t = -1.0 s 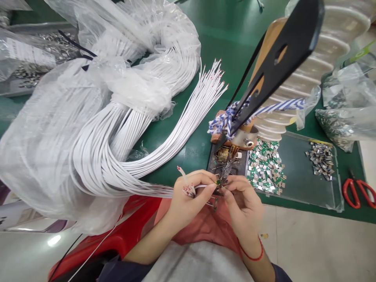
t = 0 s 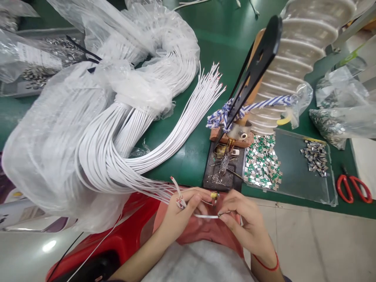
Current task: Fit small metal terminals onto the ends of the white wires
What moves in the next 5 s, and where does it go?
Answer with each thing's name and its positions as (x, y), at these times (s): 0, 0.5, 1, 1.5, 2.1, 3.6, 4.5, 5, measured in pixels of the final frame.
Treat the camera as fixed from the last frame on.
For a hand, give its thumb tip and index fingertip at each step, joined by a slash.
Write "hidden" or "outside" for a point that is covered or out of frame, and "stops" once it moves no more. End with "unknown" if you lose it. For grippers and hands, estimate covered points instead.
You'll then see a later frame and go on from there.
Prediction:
bunch of white wires: (150, 188) (148, 193) (143, 195) (147, 209) (151, 208) (139, 205) (140, 204) (138, 198)
single white wire: hidden hidden hidden hidden hidden (206, 218) (197, 215) (194, 212)
left hand: (204, 193)/(212, 202) (193, 198)/(192, 221) (178, 190)/(191, 206) (191, 207)/(204, 221) (216, 235)/(205, 241) (217, 224)/(215, 219) (209, 215)/(209, 214) (211, 212)/(208, 213)
right hand: (221, 213)/(219, 220) (203, 228)/(205, 234) (191, 225)/(185, 227) (198, 236)/(193, 239) (213, 227)/(220, 234) (212, 219)/(215, 226) (279, 158)/(277, 164) (216, 210)/(209, 205)

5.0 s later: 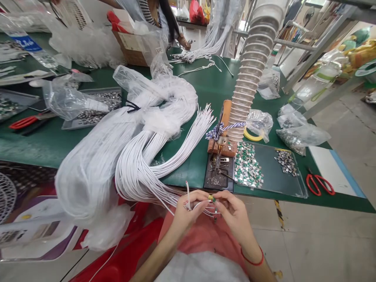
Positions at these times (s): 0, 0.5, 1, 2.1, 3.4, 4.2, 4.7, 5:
small green and metal terminal: (214, 201) (213, 198) (214, 190) (216, 179) stops
single white wire: (199, 202) (199, 203) (202, 193) (204, 180) (204, 182) stops
left hand: (211, 201)/(209, 204) (210, 198)/(210, 203) (211, 191)/(211, 195) (213, 179)/(211, 182) stops
right hand: (214, 201)/(209, 199) (216, 201)/(210, 200) (235, 192)/(229, 193) (220, 177)/(221, 182) (217, 182)/(217, 181) (218, 181)/(215, 181) (219, 182)/(216, 182) (217, 185)/(215, 184)

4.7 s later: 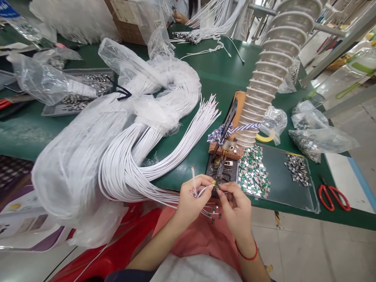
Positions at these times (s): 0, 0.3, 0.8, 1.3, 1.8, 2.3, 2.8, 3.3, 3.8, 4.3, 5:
small green and metal terminal: (216, 187) (215, 189) (217, 189) (217, 188) (217, 188) (215, 189) (213, 198) (216, 198) (215, 183) stops
single white wire: (202, 191) (202, 193) (203, 192) (202, 192) (202, 191) (200, 196) (201, 197) (200, 201) (200, 187) stops
left hand: (213, 187)/(213, 192) (211, 187)/(212, 194) (210, 187)/(213, 194) (211, 185)/(214, 192) (209, 185)/(212, 193) (209, 189)/(212, 195) (214, 191)/(212, 206) (215, 200)/(215, 211) (211, 185)/(209, 195) (212, 184)/(210, 194) (210, 186)/(209, 197)
right hand: (220, 191)/(217, 191) (218, 193)/(215, 191) (222, 187)/(221, 192) (221, 187)/(220, 192) (222, 187)/(220, 192) (219, 191)/(217, 191) (217, 198)/(213, 192) (217, 201)/(222, 206) (222, 187)/(220, 191) (221, 188)/(219, 191) (223, 189)/(224, 192)

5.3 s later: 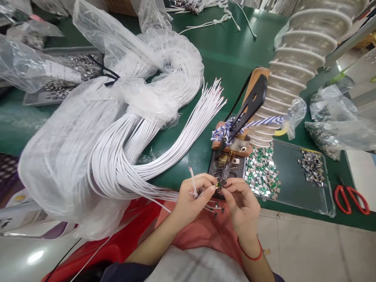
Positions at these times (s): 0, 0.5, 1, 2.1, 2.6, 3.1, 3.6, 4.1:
bunch of white wires: (152, 191) (153, 193) (149, 190) (143, 188) (141, 188) (142, 190) (144, 190) (151, 192)
small green and metal terminal: (219, 184) (220, 184) (214, 200) hidden hidden hidden hidden hidden
single white wire: (203, 190) (204, 190) (197, 204) hidden hidden hidden hidden hidden
left hand: (215, 186)/(214, 199) (219, 187)/(214, 200) (212, 201)/(207, 214) (184, 188)/(187, 205) (178, 185)/(184, 204) (184, 184)/(188, 203) (187, 185)/(192, 203) (207, 200)/(208, 216)
right hand: (225, 190)/(226, 195) (224, 190)/(226, 196) (223, 203)/(223, 206) (219, 227)/(216, 236) (219, 210)/(214, 214) (216, 212)/(211, 215) (206, 216)/(207, 211) (214, 262)/(213, 269)

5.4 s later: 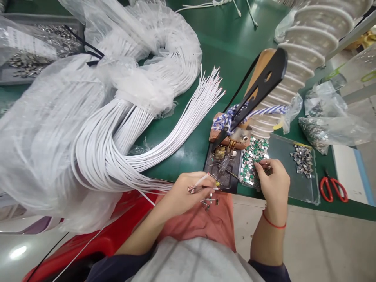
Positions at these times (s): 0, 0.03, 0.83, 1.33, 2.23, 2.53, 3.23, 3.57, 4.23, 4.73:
left hand: (215, 188)/(219, 193) (215, 188)/(220, 193) (212, 185)/(213, 191) (212, 186)/(212, 192) (210, 182)/(209, 191) (208, 179)/(211, 187) (209, 179)/(213, 188) (209, 179)/(212, 188) (215, 186)/(214, 193) (212, 182)/(211, 194)
right hand: (258, 161)/(259, 166) (258, 161)/(258, 166) (219, 189)/(217, 187) (218, 191)/(215, 187) (227, 182)/(227, 188) (221, 181)/(221, 186) (222, 179)/(223, 185) (225, 183)/(223, 186) (221, 182)/(218, 185) (219, 187)/(216, 182)

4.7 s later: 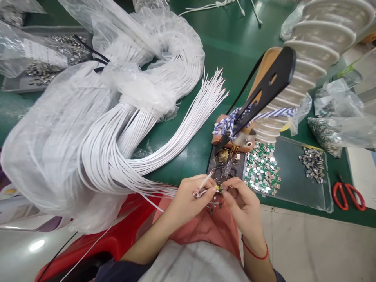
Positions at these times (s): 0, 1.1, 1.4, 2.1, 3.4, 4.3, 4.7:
small green and metal terminal: (220, 189) (220, 181) (219, 179) (218, 179) (211, 189) (222, 222) (224, 207)
single white wire: (204, 191) (203, 185) (203, 183) (201, 183) (195, 195) (205, 223) (207, 209)
left hand: (215, 187)/(214, 200) (217, 182)/(213, 191) (219, 181)/(212, 189) (216, 181)/(210, 189) (211, 190)/(204, 201) (222, 229)/(222, 233) (221, 208)/(225, 216)
right hand: (222, 191)/(219, 187) (227, 187)/(225, 192) (224, 186)/(223, 191) (224, 188)/(223, 192) (227, 201)/(227, 203) (225, 220)/(217, 224) (224, 201)/(225, 213)

